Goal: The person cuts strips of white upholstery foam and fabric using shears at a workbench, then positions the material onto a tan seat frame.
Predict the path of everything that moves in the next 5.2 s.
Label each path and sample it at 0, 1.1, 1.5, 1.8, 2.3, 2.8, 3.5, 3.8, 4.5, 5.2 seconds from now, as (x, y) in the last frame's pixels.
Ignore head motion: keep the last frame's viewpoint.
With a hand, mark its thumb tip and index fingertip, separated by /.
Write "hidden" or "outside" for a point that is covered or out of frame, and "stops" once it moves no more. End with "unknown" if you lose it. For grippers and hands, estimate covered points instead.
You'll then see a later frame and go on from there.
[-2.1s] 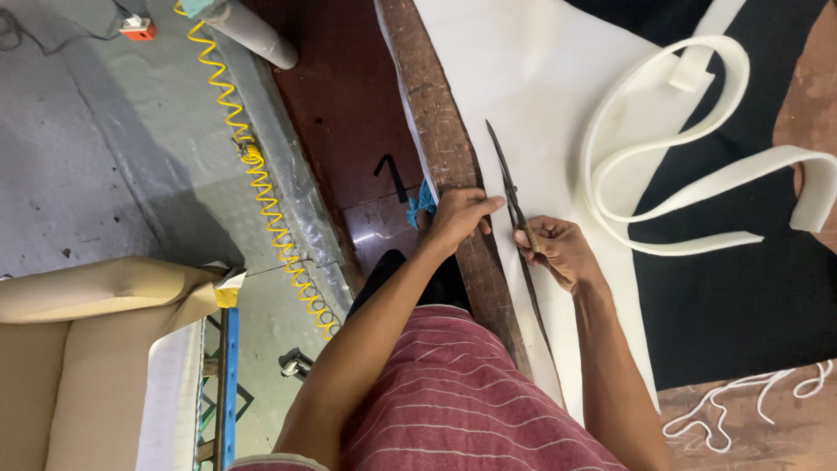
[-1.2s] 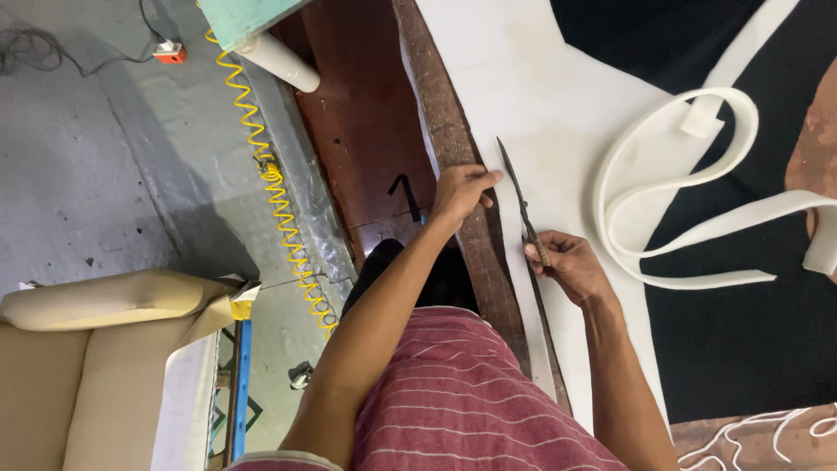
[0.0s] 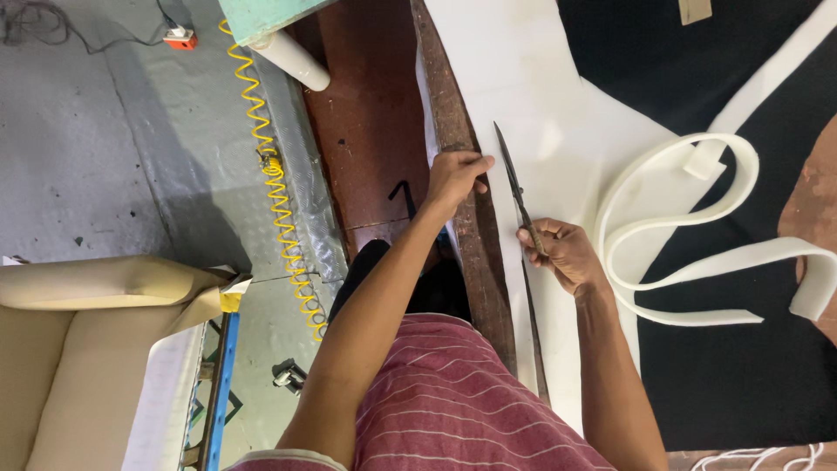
large metal shears: (518, 194) (503, 147) (502, 135) (495, 124) (488, 104) (482, 76) (468, 24) (465, 4) outside (729, 192)
cut white foam strips: (507, 229) (501, 207) (502, 204) (501, 204) (499, 194) (496, 187) (497, 189) (496, 188) (484, 182) (630, 171)
left hand: (491, 160)/(488, 163) (487, 162)/(484, 163) (488, 160)/(486, 163) (488, 161)/(485, 163) (486, 161)/(485, 166) (486, 162)/(483, 166) (487, 165)/(484, 169) (487, 166)/(485, 171) (482, 169)/(480, 172) (628, 187)/(618, 171)
right hand: (519, 234)/(523, 237) (507, 187)/(511, 190) (505, 174)/(509, 179) (501, 161)/(506, 166) (494, 139)/(499, 147) (487, 111)/(492, 119) (470, 59)/(477, 71) (465, 41)/(472, 57) (468, 21)/(474, 36) (662, 262)/(667, 252)

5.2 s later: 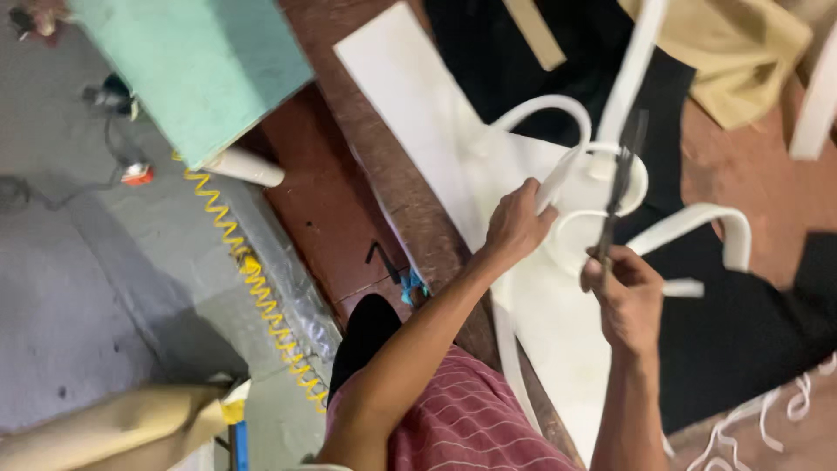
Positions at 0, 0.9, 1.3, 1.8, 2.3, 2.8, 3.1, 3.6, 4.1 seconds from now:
large metal shears: (617, 194) outside outside outside outside outside outside outside outside
cut white foam strips: (547, 194) outside outside outside outside outside outside outside outside
left hand: (549, 207)/(538, 195) outside outside outside outside outside outside outside outside
right hand: (590, 262)/(593, 253) outside outside outside outside outside outside outside outside

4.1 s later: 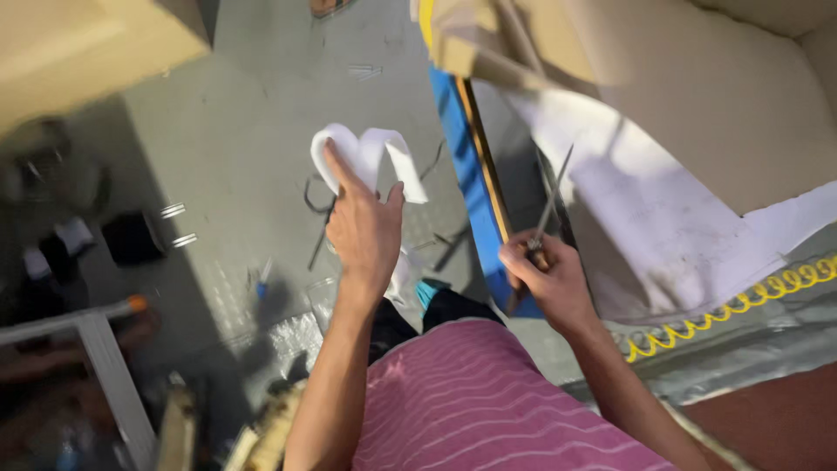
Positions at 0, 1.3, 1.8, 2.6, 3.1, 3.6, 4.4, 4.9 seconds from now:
large metal shears: (547, 213) (614, 130) outside outside outside outside outside outside
cut white foam strips: (360, 157) outside outside outside outside outside (527, 38) (513, 173)
left hand: (402, 184)/(327, 141) outside outside outside outside outside (521, 65)/(541, 69) (496, 293)/(510, 295)
right hand: (507, 254)/(506, 251) (583, 125)/(615, 128) (587, 2)/outside outside outside outside (547, 232)/(567, 240) (533, 356)/(542, 360)

